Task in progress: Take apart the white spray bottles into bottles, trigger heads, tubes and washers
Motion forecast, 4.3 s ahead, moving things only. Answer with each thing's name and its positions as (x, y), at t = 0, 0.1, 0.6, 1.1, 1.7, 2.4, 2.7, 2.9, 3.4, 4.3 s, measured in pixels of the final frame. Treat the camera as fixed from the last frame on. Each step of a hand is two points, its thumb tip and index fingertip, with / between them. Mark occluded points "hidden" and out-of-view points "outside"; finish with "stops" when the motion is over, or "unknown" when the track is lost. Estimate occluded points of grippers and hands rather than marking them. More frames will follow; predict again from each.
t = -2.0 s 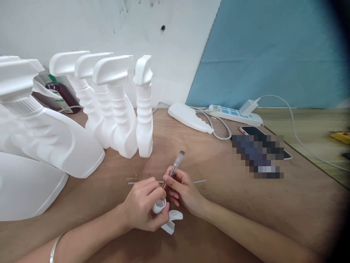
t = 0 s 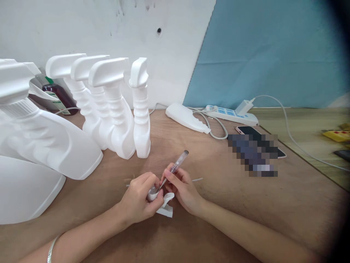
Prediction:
clear-handled screwdriver: (174, 169) (173, 169) (174, 175) (176, 173) (180, 167) (179, 166) (182, 168) stops
white trigger head: (161, 202) (161, 202) (158, 198) (159, 197) (153, 200) (136, 179) (142, 175) (151, 175) (166, 189) (165, 207)
left hand: (159, 190)/(157, 193) (158, 189)/(156, 193) (157, 185)/(150, 188) (156, 184)/(151, 190) (156, 178)/(152, 187) (150, 171)/(144, 182) (147, 168)/(149, 173) (149, 173)/(154, 168) (165, 199)/(158, 187) (157, 178)/(163, 183)
right hand: (166, 171)/(167, 179) (165, 172)/(167, 179) (162, 179)/(165, 180) (165, 173)/(169, 177) (174, 163)/(176, 172) (173, 164)/(175, 172) (172, 165)/(175, 171) (174, 165)/(175, 169) (176, 166)/(171, 167) (178, 164)/(170, 168)

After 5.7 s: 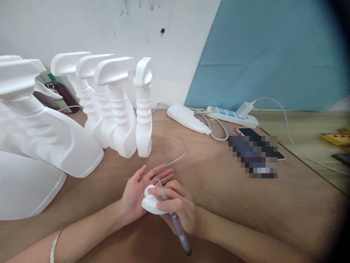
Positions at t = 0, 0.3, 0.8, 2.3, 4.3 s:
clear-handled screwdriver: (173, 216) (167, 219) (187, 177) (204, 193) (215, 209)
white trigger head: (154, 202) (151, 206) (168, 176) (204, 177) (232, 194)
white spray bottle body: (144, 126) (144, 126) (144, 126) (144, 126) (174, 163)
white trigger head: (143, 74) (143, 74) (143, 74) (143, 74) (245, 80)
left hand: (149, 165)/(165, 166) (149, 165)/(166, 167) (164, 181)/(169, 167) (175, 230)/(192, 211) (175, 231)/(188, 227)
right hand: (159, 207)/(157, 208) (157, 211)/(151, 219) (175, 169)/(176, 166) (191, 181)/(192, 184) (206, 86)/(209, 105)

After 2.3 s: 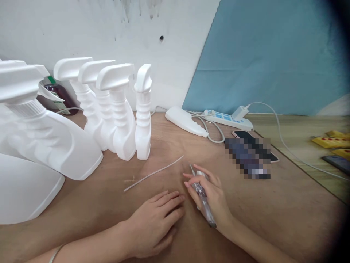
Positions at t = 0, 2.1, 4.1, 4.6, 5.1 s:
clear-handled screwdriver: (201, 194) (211, 209) stops
white trigger head: (201, 179) (229, 194) stops
white spray bottle body: (143, 129) (173, 165) (191, 181) (184, 138) (178, 104)
white trigger head: (143, 80) (233, 94) hidden hidden (205, 109)
left hand: (174, 232)/(190, 212) (173, 233)/(186, 228) (147, 174)/(164, 219) (151, 173)/(163, 204) (169, 193)/(172, 207)
right hand: (189, 183)/(190, 186) (202, 95)/(204, 112) unknown

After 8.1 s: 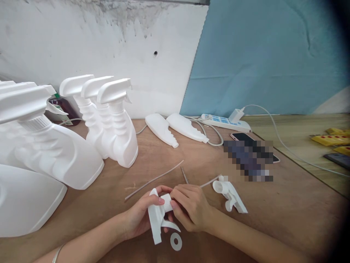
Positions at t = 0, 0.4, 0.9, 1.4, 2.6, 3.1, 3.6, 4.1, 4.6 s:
white trigger head: (160, 214) (160, 216) (161, 217) (162, 218) (146, 217) (122, 205) (138, 210) (147, 205) (161, 196)
thin translucent dip tube: (203, 186) (203, 185) (201, 183) (199, 182) (202, 190) (196, 186) (167, 169) (151, 170) (151, 170)
left hand: (164, 201)/(172, 193) (165, 206)/(173, 195) (165, 212)/(174, 198) (166, 214)/(171, 203) (155, 218)/(162, 205) (136, 252)/(147, 222) (149, 238)/(156, 225) (146, 221)/(156, 217) (153, 208)/(160, 211)
right hand: (173, 203)/(174, 206) (172, 200)/(173, 205) (173, 204)/(175, 208) (173, 206)/(180, 213) (170, 213)/(162, 207) (159, 212)/(165, 225) (147, 184)/(137, 183) (170, 183)/(163, 178) (185, 205)/(181, 196)

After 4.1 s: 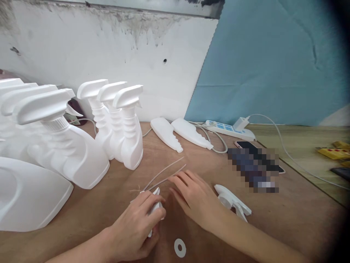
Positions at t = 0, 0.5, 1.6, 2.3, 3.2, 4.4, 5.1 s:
clear-handled screwdriver: (191, 184) (191, 184) (199, 191) (174, 233) (177, 207) (175, 187) (174, 241)
white trigger head: (154, 209) (167, 200) (158, 201) (157, 203) (154, 210) (157, 210) (160, 210)
left hand: (152, 224)/(163, 221) (159, 212)/(167, 216) (158, 212)/(163, 201) (164, 216)/(165, 207) (161, 214)/(162, 213) (163, 214)/(168, 209) (166, 218)/(169, 213)
right hand: (176, 188)/(169, 183) (190, 211)/(186, 201) (204, 191)/(217, 180) (167, 233)/(164, 230) (171, 213)/(164, 208) (174, 187)/(174, 187) (172, 228)/(162, 233)

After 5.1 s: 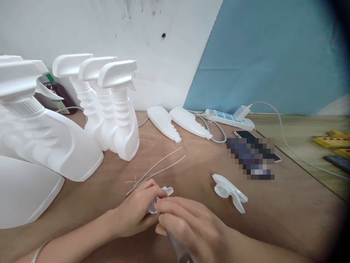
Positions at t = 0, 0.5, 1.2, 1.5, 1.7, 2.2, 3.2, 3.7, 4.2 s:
clear-handled screwdriver: (172, 237) (176, 189) (172, 233) (178, 196) (180, 178) (178, 207) (176, 175) (177, 171) (175, 178)
left hand: (163, 210)/(166, 205) (161, 205)/(164, 204) (163, 212)/(169, 189) (161, 205)/(166, 198) (161, 206)/(168, 194) (161, 208)/(165, 203) (160, 206)/(168, 191) (160, 204)/(165, 191) (159, 203)/(164, 181)
right hand: (170, 223)/(159, 229) (173, 191)/(169, 195) (174, 224)/(159, 230) (173, 198)/(167, 203) (175, 184)/(172, 184) (171, 206)/(164, 210) (171, 175)/(173, 178) (175, 166)/(176, 169) (172, 176)/(173, 175)

